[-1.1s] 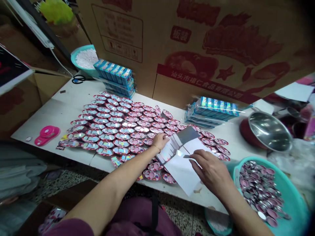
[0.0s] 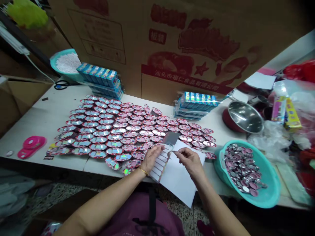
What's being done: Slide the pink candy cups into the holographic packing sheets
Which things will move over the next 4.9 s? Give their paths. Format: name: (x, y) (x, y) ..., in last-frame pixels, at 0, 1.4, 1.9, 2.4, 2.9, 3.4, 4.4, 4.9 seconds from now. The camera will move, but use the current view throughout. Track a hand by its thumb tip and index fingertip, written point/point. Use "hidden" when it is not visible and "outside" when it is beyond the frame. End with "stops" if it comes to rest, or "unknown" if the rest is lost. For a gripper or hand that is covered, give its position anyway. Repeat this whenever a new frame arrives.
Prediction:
holographic sticker sheet with white backing: (173, 169) (171, 166) (171, 166) (171, 166) (177, 161) stops
holographic sticker strip: (170, 152) (126, 165) (126, 166) (126, 165) (120, 159) stops
holographic sticker strip: hidden hidden hidden hidden hidden hidden (155, 147) (134, 155)
left hand: (160, 149)/(164, 147) (128, 164)/(129, 159) (127, 164)/(129, 159) (127, 164)/(128, 158) (169, 148)/(167, 142) (173, 143)/(173, 145) (143, 140)/(148, 142) (126, 151)/(126, 152)
right hand: (175, 152)/(177, 156) (139, 163)/(140, 166) (138, 163)/(140, 166) (138, 162)/(142, 160) (177, 150)/(182, 144) (175, 142)/(169, 138) (160, 146)/(161, 149) (136, 154)/(138, 158)

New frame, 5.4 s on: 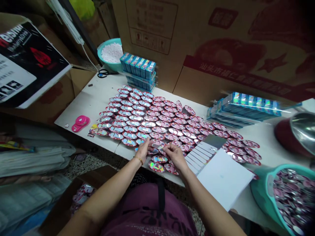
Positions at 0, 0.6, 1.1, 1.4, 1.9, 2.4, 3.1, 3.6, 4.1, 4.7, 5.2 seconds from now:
holographic sticker sheet with white backing: (217, 170) (217, 170) (217, 170) (217, 170) (215, 174) (218, 175) (215, 174) (206, 158) stops
holographic sticker strip: hidden hidden hidden hidden hidden hidden hidden (187, 130) (154, 121) (151, 118) (150, 118)
left hand: (150, 138)/(154, 142) (153, 139)/(152, 141) (152, 140)/(152, 143) (151, 141)/(150, 138) (204, 147)/(199, 145) (207, 144)/(209, 145) (204, 146)/(205, 145) (171, 125)/(178, 129) (150, 120)/(148, 118) (144, 116)/(144, 112) (144, 116)/(144, 113)
right hand: (163, 147)/(164, 151) (162, 143)/(162, 146) (164, 143)/(163, 146) (165, 144)/(166, 143) (219, 141)/(215, 137) (219, 147)/(210, 141) (219, 151)/(210, 147) (195, 127)/(193, 130) (159, 118)/(160, 121) (155, 117)/(155, 119) (155, 118)/(158, 117)

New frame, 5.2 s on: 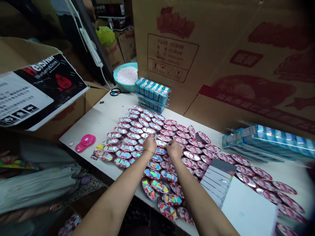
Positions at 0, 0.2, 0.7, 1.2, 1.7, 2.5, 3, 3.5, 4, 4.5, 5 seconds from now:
holographic sticker sheet with white backing: (237, 203) (237, 203) (235, 213) (253, 227) (234, 209) (234, 209) (234, 209) (234, 209) (234, 209) (234, 209) (233, 215)
holographic sticker strip: hidden hidden hidden hidden (219, 164) (168, 149) (161, 155) (164, 138) stops
left hand: (155, 141)/(155, 137) (156, 140)/(154, 138) (219, 175)/(216, 168) (227, 173)/(221, 176) (195, 155)/(198, 158) (163, 146)/(160, 149) (156, 148)/(155, 151) (159, 136)/(159, 138) (159, 135)/(158, 137) (159, 135)/(157, 134) (209, 172)/(210, 173)
right hand: (167, 145)/(170, 144) (167, 144)/(169, 144) (238, 166)/(235, 162) (233, 176)/(224, 168) (227, 162)/(224, 165) (176, 147)/(175, 151) (168, 151)/(169, 156) (171, 139)/(169, 142) (170, 138)/(169, 140) (169, 138)/(171, 136) (227, 161)/(224, 159)

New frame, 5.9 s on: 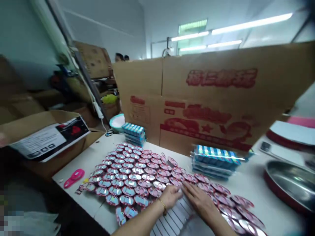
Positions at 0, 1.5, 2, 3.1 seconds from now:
holographic sticker sheet with white backing: (185, 220) (185, 214) (185, 214) (174, 219)
left hand: (184, 193)/(177, 195) (136, 163)/(136, 165) (139, 157)/(140, 159) (166, 189)/(167, 183)
right hand: (191, 195)/(179, 188) (144, 161)/(145, 165) (148, 158)/(148, 160) (173, 179)/(174, 176)

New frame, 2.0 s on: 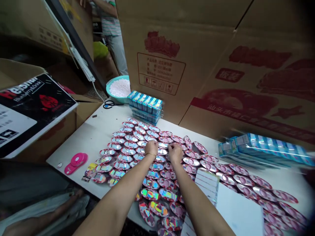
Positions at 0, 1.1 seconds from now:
holographic sticker sheet with white backing: (224, 210) (210, 217)
left hand: (158, 143)/(158, 144) (215, 199)/(207, 184)
right hand: (171, 145)/(170, 146) (222, 185)/(219, 177)

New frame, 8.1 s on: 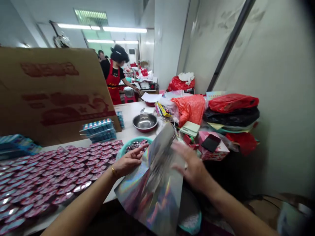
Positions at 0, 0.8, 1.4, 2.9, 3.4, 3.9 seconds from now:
full shiny holographic sheet: (154, 184) (74, 178) (75, 169) (42, 186) (21, 228) outside
left hand: (141, 164)/(148, 145) (42, 162)/(50, 153) (37, 165)/(45, 163) (18, 201)/(23, 200) outside outside
right hand: (172, 166)/(171, 149) (76, 148)/(83, 153) (69, 155)/(85, 152) unknown

